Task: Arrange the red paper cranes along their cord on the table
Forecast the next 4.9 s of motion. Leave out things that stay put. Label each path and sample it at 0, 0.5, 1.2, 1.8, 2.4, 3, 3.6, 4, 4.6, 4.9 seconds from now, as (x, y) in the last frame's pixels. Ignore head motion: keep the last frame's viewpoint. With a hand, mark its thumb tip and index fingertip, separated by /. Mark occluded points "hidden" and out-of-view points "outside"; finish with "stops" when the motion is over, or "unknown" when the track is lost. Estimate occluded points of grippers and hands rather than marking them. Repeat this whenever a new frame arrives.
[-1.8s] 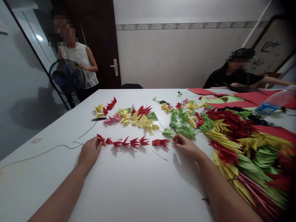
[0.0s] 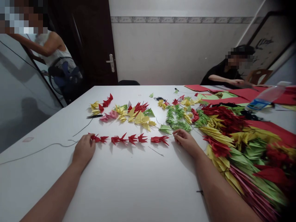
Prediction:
string of red paper cranes: (132, 139) (132, 140) (132, 139) (131, 139) (132, 139) (131, 139) (132, 139) (132, 139) (134, 140) (138, 139)
left hand: (93, 140)/(94, 135) (94, 140)/(94, 135) (97, 138)/(93, 135) (92, 139)/(94, 134) (98, 140)/(96, 135) (96, 140)/(96, 136) (91, 138)/(91, 131) (100, 142)/(91, 129) (102, 142)/(96, 131) (103, 143)/(103, 136)
right hand: (173, 134)/(173, 134) (173, 135)/(173, 134) (173, 134)/(173, 134) (172, 135)/(172, 134) (172, 134)/(172, 134) (165, 140)/(164, 138) (175, 131)/(172, 133) (176, 140)/(172, 136) (175, 134)/(176, 136) (178, 131)/(180, 133)

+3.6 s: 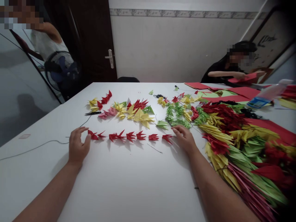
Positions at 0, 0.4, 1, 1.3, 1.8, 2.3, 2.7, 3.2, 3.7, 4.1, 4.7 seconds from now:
string of red paper cranes: (131, 136) (131, 136) (133, 137) (137, 137) stops
left hand: (89, 135)/(89, 128) (98, 139)/(89, 126) (100, 139)/(94, 128) (102, 140)/(101, 133) (99, 138)/(102, 138) (99, 142)/(104, 139) (98, 144)/(103, 133) (110, 143)/(110, 139) (115, 147)/(116, 136) (111, 142)/(111, 143) (130, 140)/(130, 140)
right hand: (174, 129)/(172, 130) (175, 138)/(171, 134) (174, 132)/(176, 134) (177, 128)/(180, 130) (176, 129)/(177, 128) (178, 127)/(180, 127) (177, 127)/(179, 127) stops

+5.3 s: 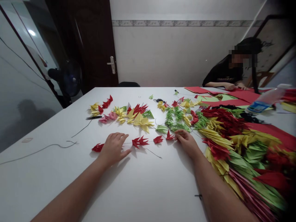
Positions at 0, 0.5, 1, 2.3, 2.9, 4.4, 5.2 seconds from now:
left hand: (130, 148)/(128, 135) (132, 146)/(135, 142) (127, 144)/(131, 141) (141, 142)/(144, 142) (154, 145)/(151, 135) (160, 147)/(162, 139) (51, 115)/(70, 113)

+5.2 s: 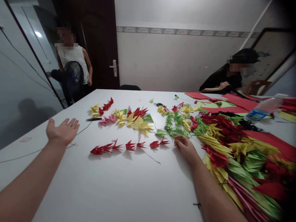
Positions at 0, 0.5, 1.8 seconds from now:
left hand: (52, 115)/(71, 114) (70, 143)/(85, 138) (75, 144)/(87, 141)

